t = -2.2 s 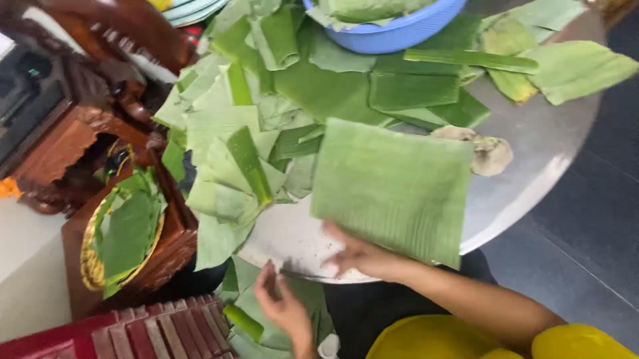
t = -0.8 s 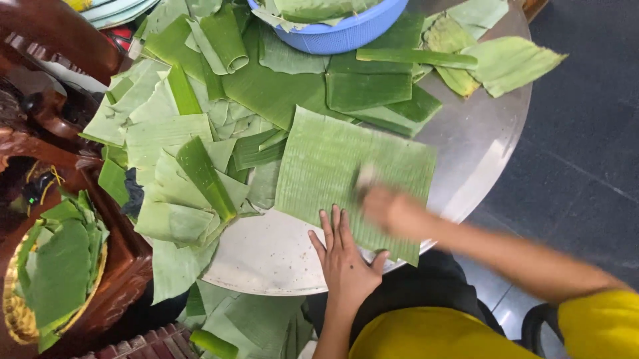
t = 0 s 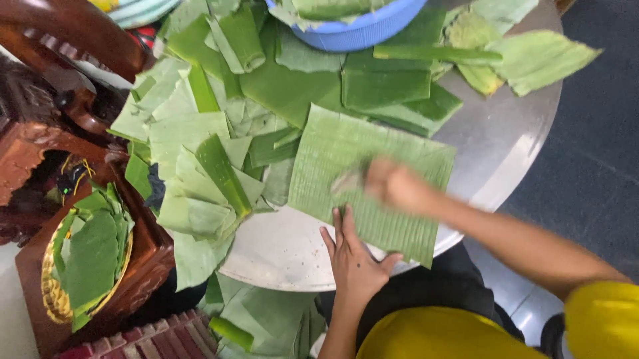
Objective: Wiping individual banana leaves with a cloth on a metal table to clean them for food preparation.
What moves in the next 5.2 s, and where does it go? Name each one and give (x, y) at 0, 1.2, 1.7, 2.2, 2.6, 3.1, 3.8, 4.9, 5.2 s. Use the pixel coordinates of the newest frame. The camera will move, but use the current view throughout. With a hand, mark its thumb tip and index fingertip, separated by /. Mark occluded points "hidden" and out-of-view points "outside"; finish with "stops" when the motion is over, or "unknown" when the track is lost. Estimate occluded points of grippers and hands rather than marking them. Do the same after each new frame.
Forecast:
crumpled beige cloth: (351, 182) (311, 191) (305, 134) (278, 208) (286, 204) (327, 234) (350, 203) (423, 115) (479, 108)
rectangular banana leaf: (369, 182) (361, 183) (365, 183) (371, 178) (377, 178) (375, 177) (406, 191) (409, 198) (410, 198)
left hand: (400, 255)/(349, 208) (381, 246)/(349, 235) (371, 244)/(346, 233) (338, 240)/(330, 224) (302, 226)/(291, 206) (305, 223)/(294, 203) (377, 262)/(369, 238) (407, 262)/(394, 242) (443, 263)/(440, 246)
right hand: (379, 183)/(383, 194) (330, 196)/(331, 209) (325, 156)/(323, 155) (306, 196)/(284, 209) (313, 207)/(309, 210) (345, 234)/(355, 234) (372, 238)/(357, 224) (447, 116)/(437, 108) (496, 111)/(491, 102)

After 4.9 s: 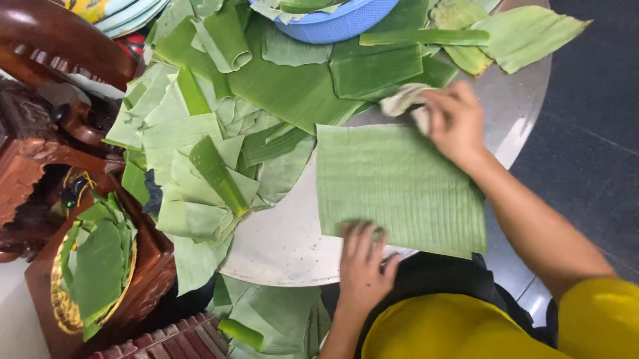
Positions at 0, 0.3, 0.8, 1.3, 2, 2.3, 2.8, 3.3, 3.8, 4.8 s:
crumpled beige cloth: (409, 103) (466, 91) (464, 95) (362, 187) (349, 209) (323, 223) (311, 232) (297, 228) (282, 225) (267, 207)
rectangular banana leaf: (399, 187) (401, 187) (340, 163) (348, 187) (350, 186) (347, 182) (349, 185) (348, 185) (348, 185) (358, 183)
left hand: (402, 251)/(388, 232) (438, 250)/(435, 233) (271, 219)/(275, 231) (352, 248)/(353, 245) (351, 249)/(353, 251) (347, 253)/(348, 256) (350, 252)/(347, 254) (336, 241)/(326, 240) (324, 240)/(320, 233) (297, 243)/(276, 228)
right hand: (434, 102)/(423, 94) (483, 93)/(477, 84) (491, 92)/(485, 91) (367, 222)/(364, 214) (379, 212)/(371, 224) (352, 249)/(326, 239) (335, 244)/(328, 235) (313, 233)/(317, 230) (303, 223)/(295, 226) (288, 221)/(285, 220)

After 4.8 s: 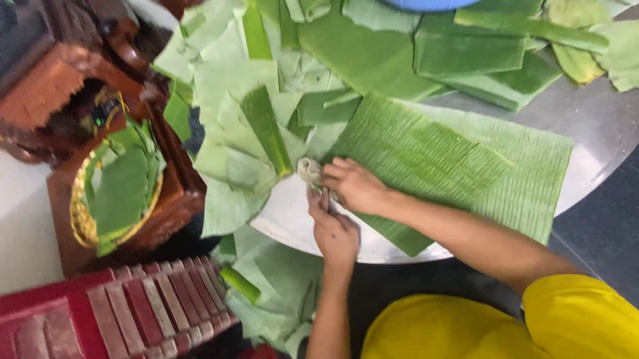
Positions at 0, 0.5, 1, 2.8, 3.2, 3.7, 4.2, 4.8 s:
crumpled beige cloth: (312, 172) (361, 217) (412, 193) (398, 138) (370, 152) (338, 115) (359, 130) (349, 220)
rectangular banana leaf: (419, 170) (408, 168) (402, 172) (258, 285) (283, 283) stops
rectangular banana leaf: (514, 177) (514, 177) (514, 177) (514, 177) (406, 192) (406, 191) (408, 194) (406, 184)
left hand: (337, 216)/(320, 195) (336, 214)/(325, 192) (419, 247)/(405, 230) (233, 320)/(224, 338) (351, 252)/(349, 242) (362, 248)/(362, 238) (359, 243)/(362, 237) (364, 240)/(364, 235)
right hand: (330, 191)/(327, 189) (390, 233)/(385, 236) (434, 220)/(417, 213) (419, 156)/(400, 143) (385, 171)/(368, 174) (349, 141)/(351, 151) (359, 153)/(352, 159) (371, 218)/(370, 217)

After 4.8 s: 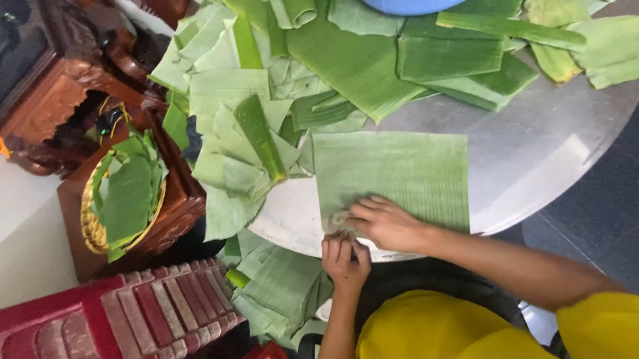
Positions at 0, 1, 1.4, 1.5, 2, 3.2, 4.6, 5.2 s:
crumpled beige cloth: (340, 220) (399, 213) (466, 131) (395, 179) (479, 105) (369, 218) (411, 131) (403, 116)
rectangular banana leaf: (392, 185) (389, 171) (395, 172) (392, 173) (406, 185) (384, 159) (401, 183) (407, 190)
left hand: (354, 240)/(354, 235) (403, 228)/(399, 226) (406, 226)/(404, 217) (407, 227)/(405, 216) (467, 236)/(464, 236) (393, 230)/(392, 227) (371, 227)/(372, 212) (359, 232)/(355, 230)
right hand: (362, 219)/(361, 217) (431, 224)/(417, 213) (470, 154)/(466, 147) (441, 175)/(421, 172) (521, 93)/(511, 79) (387, 209)/(386, 205) (424, 142)/(412, 136) (389, 140)/(383, 147)

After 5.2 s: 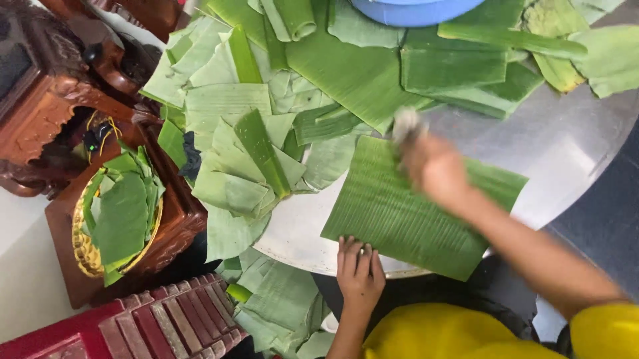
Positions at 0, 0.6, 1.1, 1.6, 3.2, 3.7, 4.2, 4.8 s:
crumpled beige cloth: (407, 127) (337, 208) (330, 205) (407, 252) (511, 150) stops
rectangular banana leaf: (421, 206) (424, 203) (422, 201) (422, 201) hidden hidden (291, 311) (291, 311)
tapered banana leaf: hidden hidden hidden hidden outside outside outside (424, 208)
left hand: (374, 252)/(370, 249) (362, 256)/(362, 253) (335, 246)/(332, 234) (341, 244)/(340, 234) unknown
right hand: (403, 156)/(396, 163) (351, 204)/(345, 219) (344, 217)/(337, 216) (432, 272)/(426, 265) outside outside outside (433, 259)/(406, 253)

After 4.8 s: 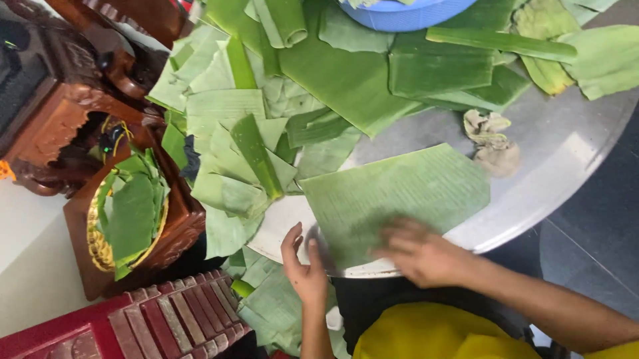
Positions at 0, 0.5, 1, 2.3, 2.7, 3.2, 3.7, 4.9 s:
crumpled beige cloth: (491, 143) (508, 126) (541, 124) hidden (553, 127) (559, 126) (390, 230) (409, 184)
tapered banana leaf: (394, 204) (419, 196) (448, 217) (425, 198) (404, 182) (403, 176) (408, 174) (431, 194)
left hand: (308, 242)/(298, 229) (340, 195)/(330, 173) (386, 226)/(370, 199) (383, 197)/(383, 198) (359, 199)/(336, 180) (367, 202)/(362, 167) (416, 265)/(417, 259) (407, 236)/(397, 213)
right hand: (403, 253)/(375, 247) (544, 147)/(528, 133) (552, 141)/(551, 128) unknown

